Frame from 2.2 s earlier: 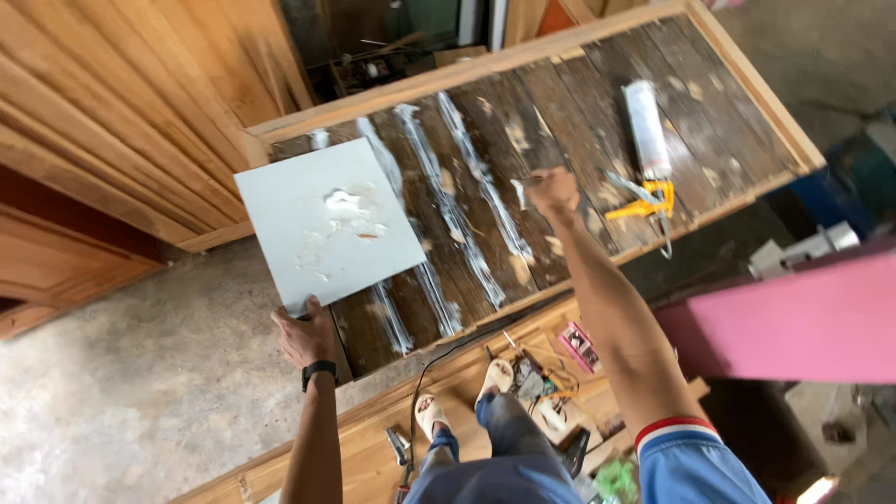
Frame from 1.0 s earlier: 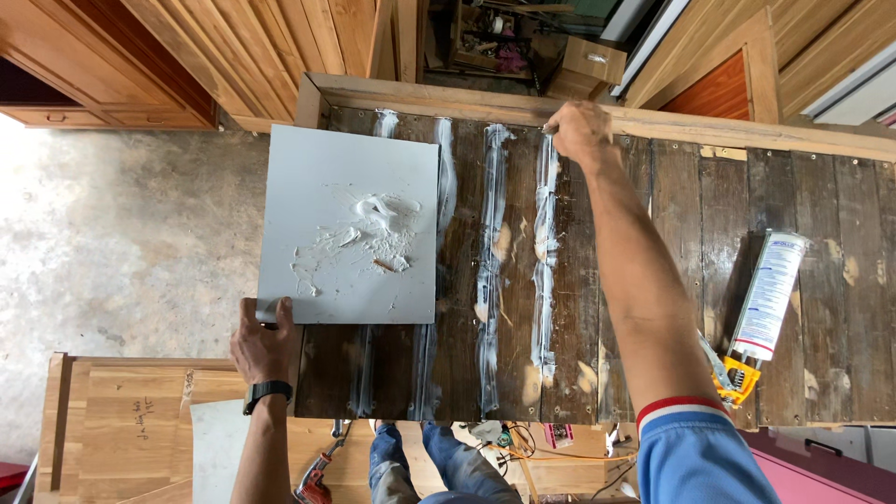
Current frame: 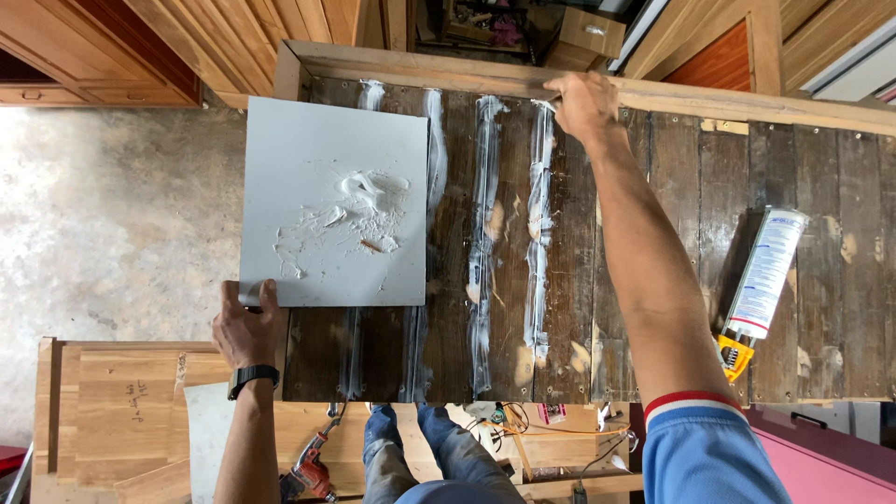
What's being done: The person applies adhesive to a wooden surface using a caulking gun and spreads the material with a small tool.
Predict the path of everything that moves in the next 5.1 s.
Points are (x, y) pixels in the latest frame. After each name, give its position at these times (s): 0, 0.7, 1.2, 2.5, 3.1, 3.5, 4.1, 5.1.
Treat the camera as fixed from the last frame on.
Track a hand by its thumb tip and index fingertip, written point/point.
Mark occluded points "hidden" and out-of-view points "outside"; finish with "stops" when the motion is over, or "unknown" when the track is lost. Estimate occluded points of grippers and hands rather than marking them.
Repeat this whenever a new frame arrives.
small putty scraper: (549, 102) (542, 138) (545, 174) (545, 294) (548, 340) (553, 379) (554, 345) (561, 359)
left hand: (266, 284)/(244, 292) (266, 282)/(243, 292) (267, 279)/(246, 291) (270, 270)/(248, 276) (273, 269)/(251, 276) stops
right hand: (554, 104)/(544, 98) (556, 131)/(536, 132) (565, 171)/(541, 172) (570, 301)/(541, 291) (565, 344)/(543, 332) (569, 380)/(550, 368) (556, 361)/(554, 345) (564, 376)/(557, 356)

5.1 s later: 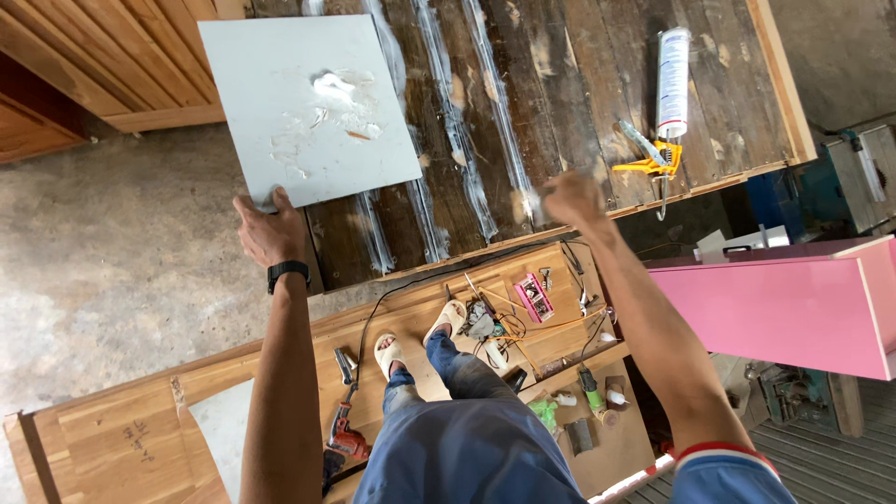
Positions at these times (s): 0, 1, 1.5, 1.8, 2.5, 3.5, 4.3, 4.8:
small putty scraper: (543, 200) (515, 217) (534, 159) (418, 138) (348, 95) (555, 213) (536, 233) (543, 227)
right hand: (550, 210)/(539, 202) (502, 250)/(498, 251) (533, 168)/(543, 152) (425, 132)/(417, 128) (369, 96)/(359, 110) (565, 216)/(564, 206) (546, 259)/(536, 248) (551, 231)/(548, 225)

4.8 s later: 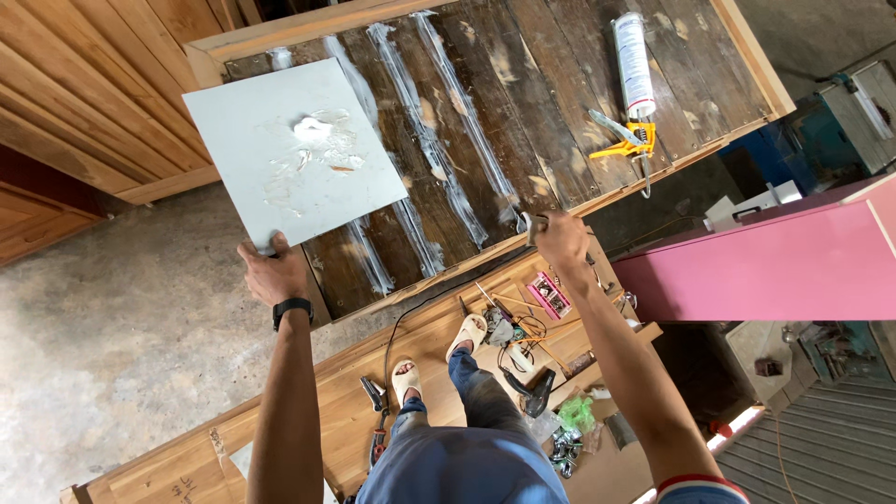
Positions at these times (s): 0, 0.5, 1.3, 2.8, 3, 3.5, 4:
small putty scraper: (531, 227) (514, 204) (501, 202) hidden hidden (477, 106) (464, 100)
right hand: (539, 230)/(535, 224) (518, 213)/(522, 218) (511, 209)/(514, 209) (449, 144)/(447, 151) (452, 139)/(451, 144) (487, 115)/(483, 114) (469, 112)/(465, 108)

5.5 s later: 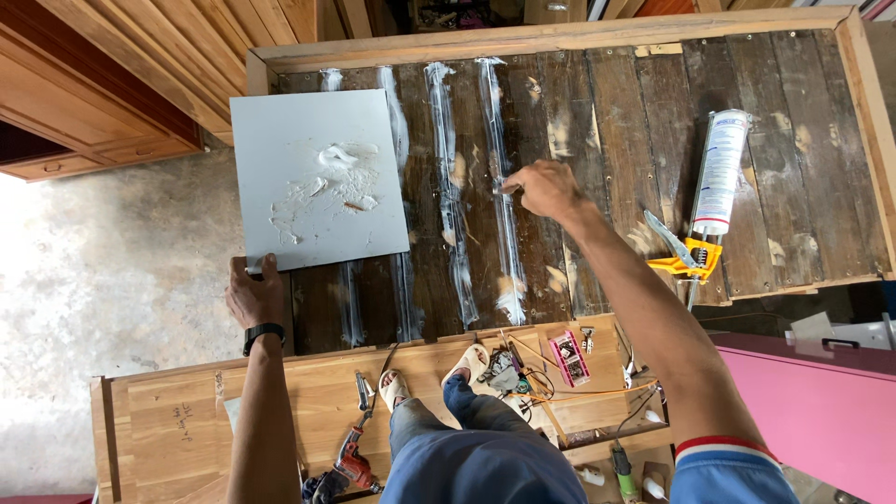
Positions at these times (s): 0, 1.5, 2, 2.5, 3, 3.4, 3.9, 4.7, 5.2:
square light-gray palette board: (318, 178) (433, 165) (319, 67) (238, 210) (296, 215) stops
small putty scraper: (504, 189) (641, 344) (566, 307) (468, 180) (454, 176) (444, 184) (459, 196) (451, 195) (481, 279)
left hand: (267, 256)/(255, 266) (363, 243)/(364, 236) (232, 205)/(228, 189) (209, 319)/(200, 313) (226, 305)/(222, 296) stops
right hand: (526, 192)/(507, 194) (644, 350)/(638, 343) (570, 306)/(577, 293) (475, 182)/(466, 173) (461, 183)/(449, 181) (455, 194)/(442, 189) (469, 186)/(452, 184) (473, 192)/(456, 195) (488, 271)/(471, 278)

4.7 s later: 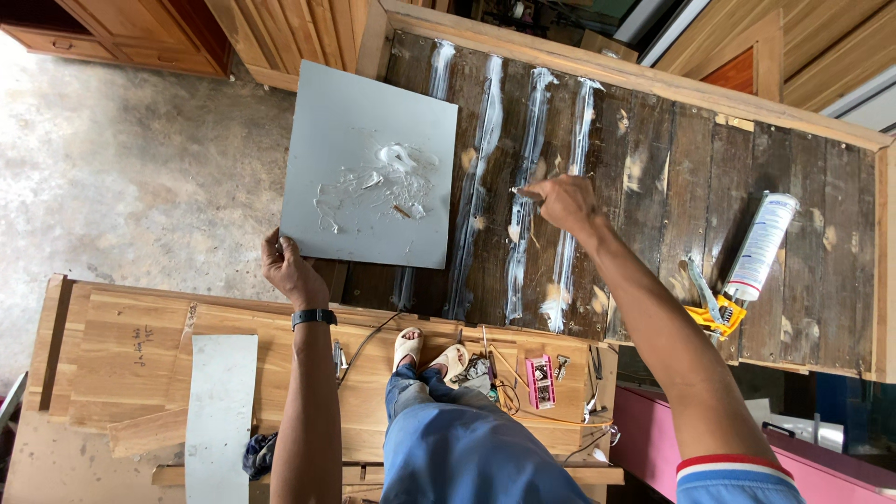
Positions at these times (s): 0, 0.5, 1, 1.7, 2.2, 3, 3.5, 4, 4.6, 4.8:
square light-gray palette board: (371, 171) (374, 169) (457, 161) (585, 162) (587, 152) (521, 177) (515, 211) stops
small putty scraper: (528, 193) (539, 278) (633, 366) outside (614, 488) (632, 205) (577, 195) (536, 192) (550, 190) (553, 179)
left hand: (283, 238)/(283, 228) (282, 235)/(285, 226) (357, 230)/(360, 220) (499, 196)/(491, 186) (496, 185)/(498, 175) (430, 231)/(434, 222) (436, 275)/(433, 264) (442, 303)/(410, 300) (466, 281)/(424, 316) (460, 281)/(422, 318)
right hand: (551, 196)/(531, 195) (549, 273)/(530, 275) (625, 363)/(626, 364) outside (606, 490)/(608, 481) (642, 209)/(646, 198) (594, 194)/(572, 193) (563, 186)/(530, 183) (571, 182)/(545, 183) (576, 176)/(546, 181)

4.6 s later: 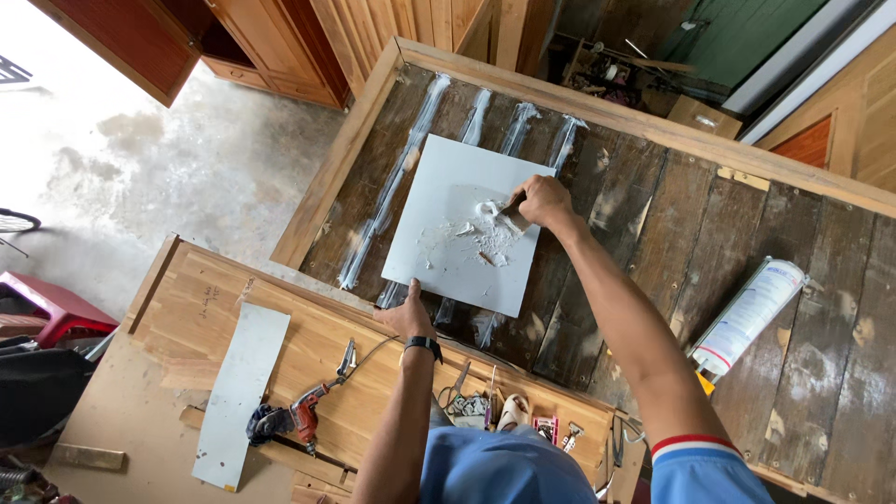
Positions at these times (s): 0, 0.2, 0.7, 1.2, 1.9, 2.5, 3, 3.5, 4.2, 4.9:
small putty scraper: (512, 213) (508, 200) (503, 211) (621, 179) (628, 144) (636, 136) (626, 147) (619, 164) (640, 155) (609, 181)
right hand: (532, 207)/(510, 205) (530, 200)/(503, 201) (522, 214)/(503, 218) (617, 185)/(632, 168) (645, 145)/(625, 143) (655, 135)/(635, 130) (642, 145)/(621, 143) (638, 165)/(616, 160) (648, 159)/(637, 150) (625, 191)/(606, 187)

